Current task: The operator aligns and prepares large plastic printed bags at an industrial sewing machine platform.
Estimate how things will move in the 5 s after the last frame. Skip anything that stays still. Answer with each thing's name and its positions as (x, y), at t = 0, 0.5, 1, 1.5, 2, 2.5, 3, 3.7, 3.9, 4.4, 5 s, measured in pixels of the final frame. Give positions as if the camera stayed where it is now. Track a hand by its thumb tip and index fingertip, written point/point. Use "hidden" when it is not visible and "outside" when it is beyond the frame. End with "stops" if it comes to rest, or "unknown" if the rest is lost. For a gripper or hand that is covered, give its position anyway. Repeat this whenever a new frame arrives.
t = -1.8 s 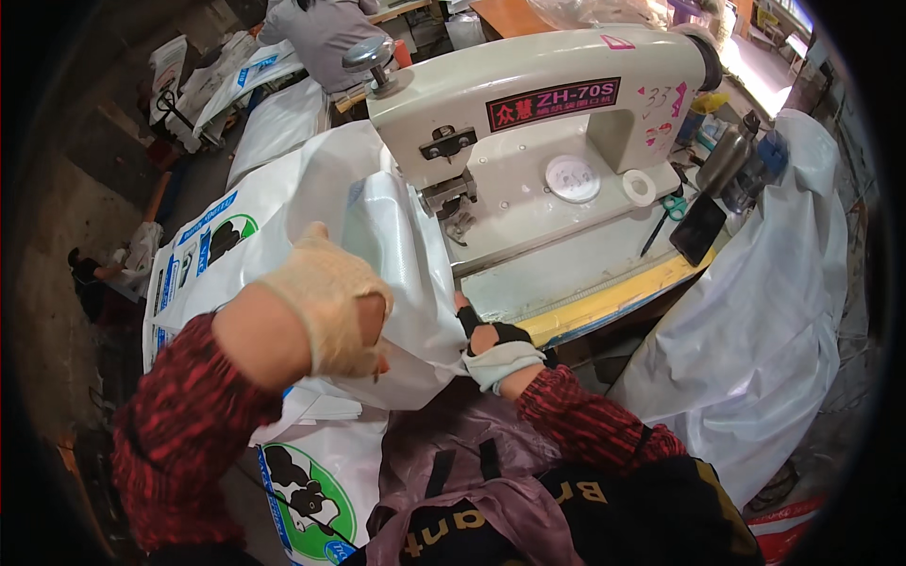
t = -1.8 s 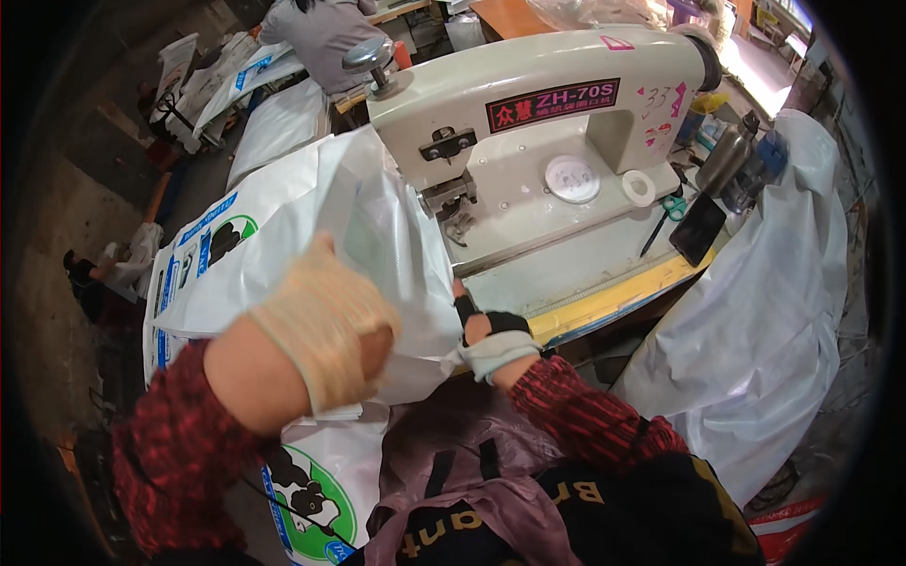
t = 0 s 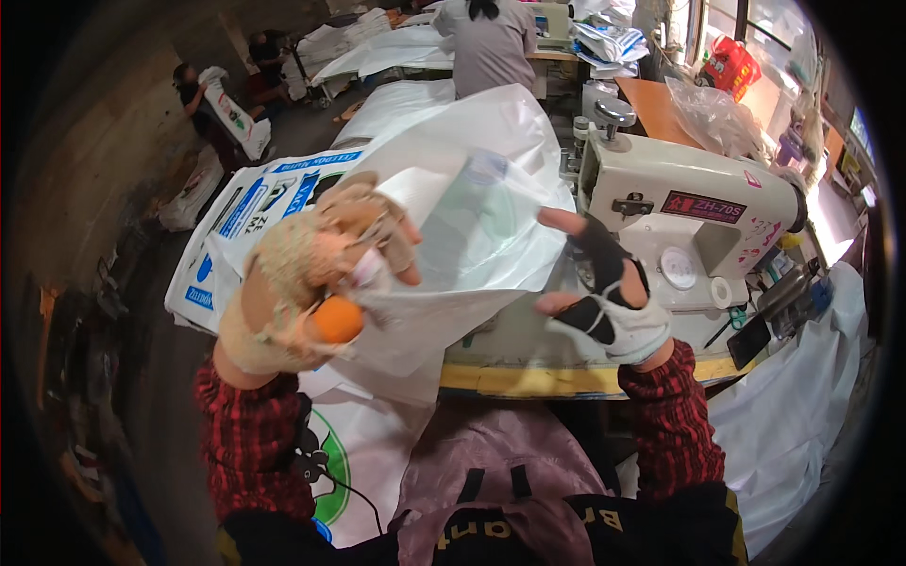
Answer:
white cow-print plastic bag: (425, 241) (288, 277) (125, 399) (207, 466) (285, 482) (313, 465) (306, 471) (316, 480) (329, 477) (334, 468) (367, 489)
left hand: (400, 336)/(390, 294) (344, 384)/(362, 391) (160, 415)/(156, 417) outside/(217, 556) outside outside outside outside outside outside (377, 415)/(371, 397)
right hand: (547, 304)/(554, 228) (659, 194)/(649, 175) (659, 57)/(638, 58) (371, 326)/(373, 321) (351, 403)/(346, 394) (445, 390)/(454, 381) (453, 378)/(461, 367) (434, 386)/(452, 385) (451, 387)/(463, 380) (449, 377)/(452, 357) (451, 391)/(458, 374)

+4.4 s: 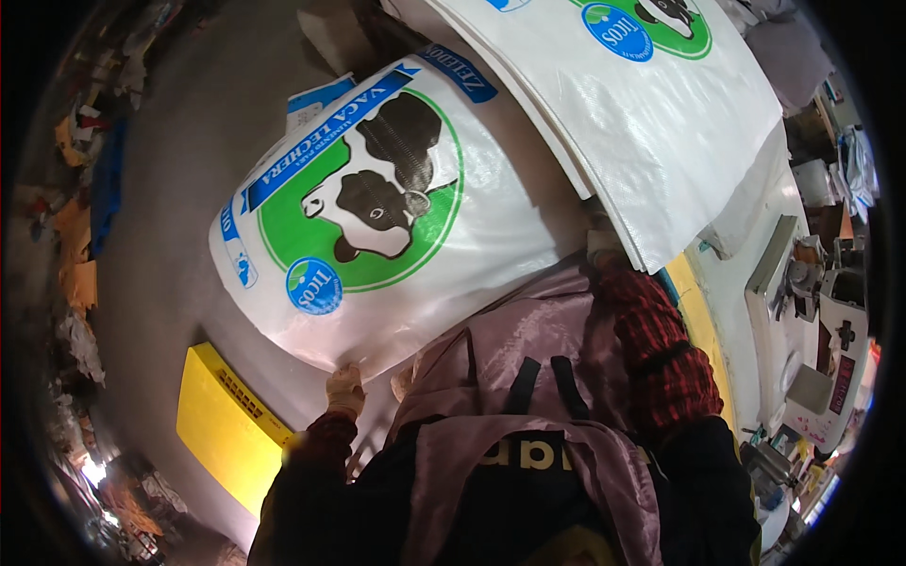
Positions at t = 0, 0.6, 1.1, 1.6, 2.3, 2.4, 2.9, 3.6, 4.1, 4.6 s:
white cow-print plastic bag: (389, 219) (509, 331) stops
white cow-print plastic bag: (651, 64) (651, 64) (661, 28) (747, 148) (782, 111) (784, 124) (799, 232) (716, 188) (761, 219) (771, 242)
left hand: (361, 386)/(355, 371) (579, 230)/(586, 200) (700, 118)/(686, 114) (785, 85)/(765, 91) (801, 225)/(791, 200) (836, 154)/(837, 134) unknown
right hand: (588, 218)/(601, 202) (592, 239)/(604, 228) (652, 308)/(651, 278) (716, 300)/(714, 286) (754, 323)/(763, 306) (734, 353)/(742, 339) (677, 357)/(684, 332) (659, 356)/(651, 354) (696, 329)/(732, 295) (718, 303)/(748, 284)

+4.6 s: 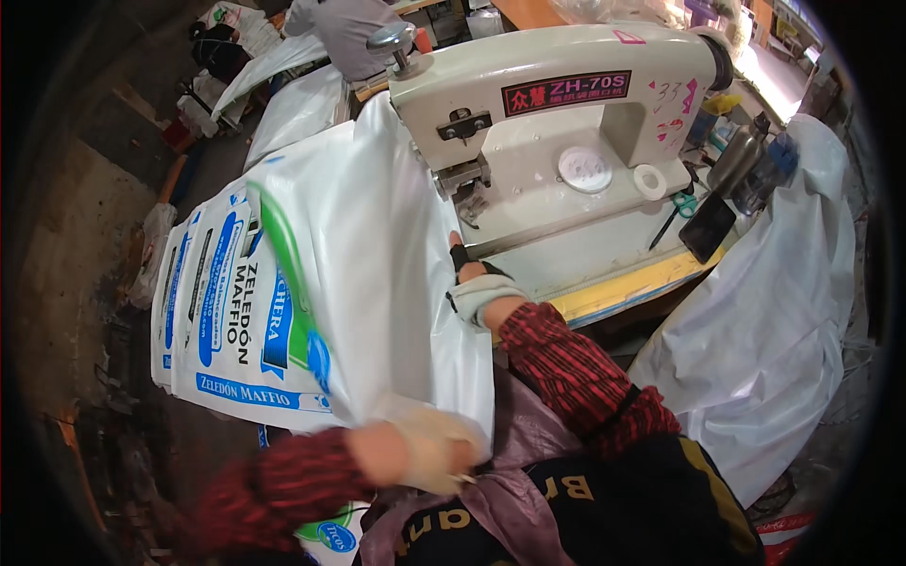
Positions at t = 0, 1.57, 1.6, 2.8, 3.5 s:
white cow-print plastic bag: (340, 290) (336, 257) (338, 256) (327, 269) (338, 273)
left hand: (463, 478)/(463, 459) (409, 382)/(394, 378) (399, 384)/(385, 382) (447, 422)/(438, 402) (492, 416)/(490, 410)
right hand: (463, 290)/(464, 240) (470, 343)/(471, 305) (472, 344)/(473, 307) (477, 272)/(466, 282) (472, 309)/(479, 299)

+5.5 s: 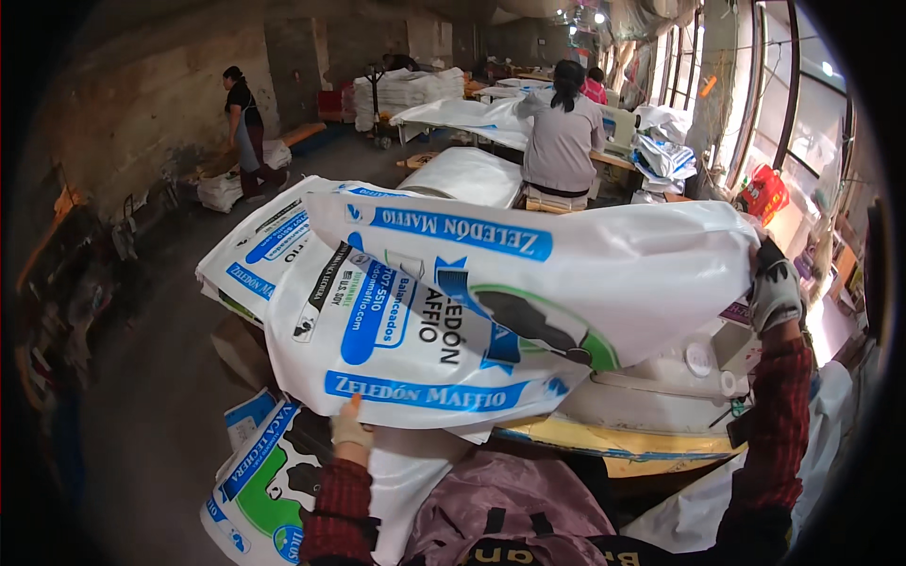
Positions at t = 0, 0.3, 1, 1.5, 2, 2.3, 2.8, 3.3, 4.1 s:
white cow-print plastic bag: (495, 304) (325, 394) (280, 491) (328, 493) (333, 496) (326, 495) (381, 527) stops
white cow-print plastic bag: (276, 241) (276, 241) (276, 241) (276, 241) (276, 241) (276, 241) (276, 241) (406, 293) (429, 320)
left hand: (349, 399)/(350, 400) (110, 389)/(120, 379) outside outside outside outside (392, 529)/(382, 522) (482, 323)/(471, 321) (445, 341)/(439, 339)
right hand: (757, 244)/(753, 236) (681, 245)/(672, 233) (449, 447)/(450, 438) (493, 437)/(497, 433) (496, 435)/(499, 433) (476, 435)/(479, 430) (470, 441)/(473, 431) (507, 474)/(506, 469) (561, 378)/(570, 368)

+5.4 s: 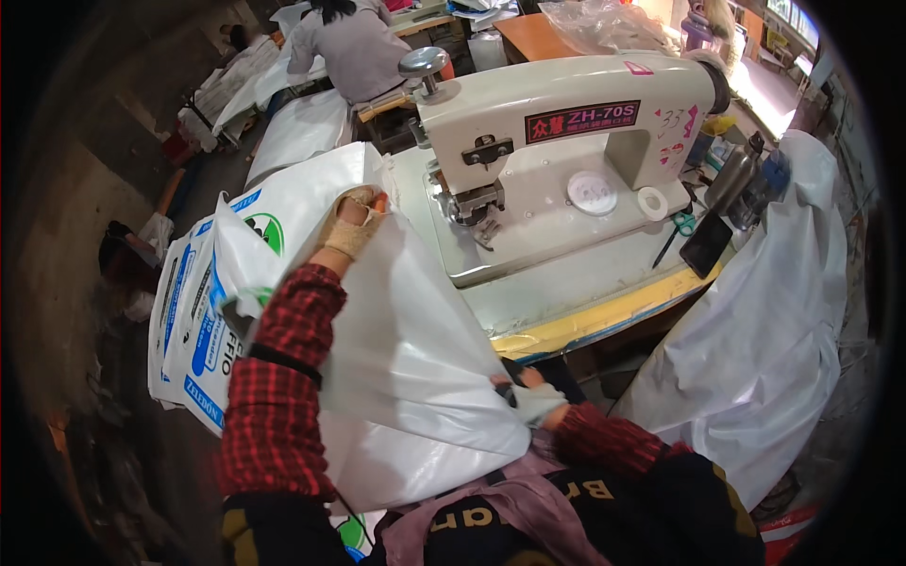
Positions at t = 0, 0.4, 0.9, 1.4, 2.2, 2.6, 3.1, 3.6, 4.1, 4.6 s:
white cow-print plastic bag: (354, 333) (387, 328) (366, 304) (351, 300) (352, 290) (357, 289) (366, 296) (356, 293) (354, 283) (347, 278)
left hand: (386, 196)/(385, 191) (449, 223)/(446, 222) (410, 246)/(400, 249) (458, 454)/(456, 432) (507, 481)/(501, 463) (487, 478)/(485, 466) (495, 485)/(489, 469) (506, 433)/(503, 424) (437, 327)/(421, 316) (462, 404)/(450, 394)
right hand: (494, 401)/(488, 375) (510, 389)/(506, 371) (493, 346)/(492, 311) (498, 374)/(481, 328) (490, 374)/(485, 355) (485, 344)/(489, 311) (480, 355)/(489, 327) (478, 316)/(484, 285) (497, 353)/(491, 328) (484, 311)/(474, 275)

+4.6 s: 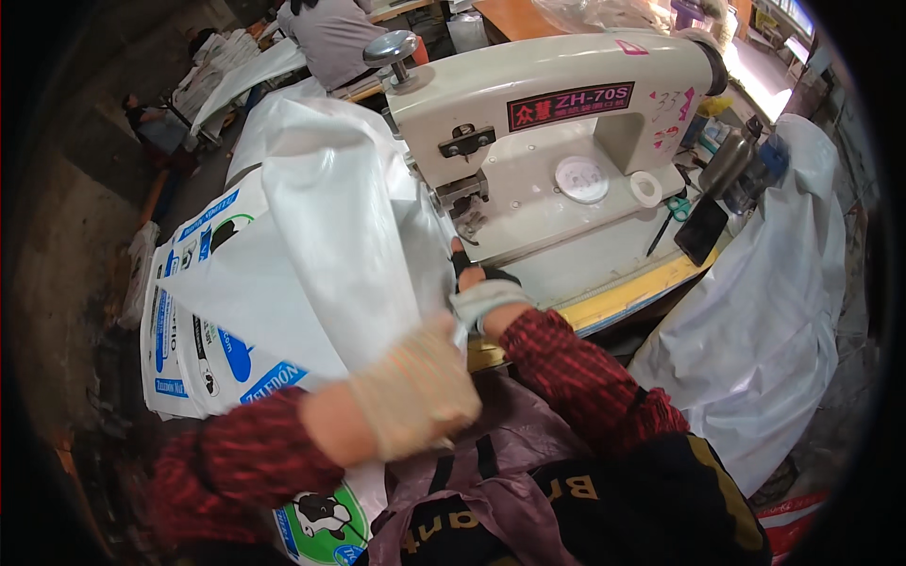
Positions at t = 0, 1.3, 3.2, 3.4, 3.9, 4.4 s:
white cow-print plastic bag: (319, 283) (242, 262) (314, 502) (328, 505) (359, 492) (361, 496)
left hand: (445, 416)/(431, 406) (262, 298)/(255, 297) outside outside outside (446, 559)/(441, 552)
right hand: (466, 305)/(453, 268) (457, 269)/(452, 220) (398, 398)/(407, 385) (408, 381)/(414, 366) unknown

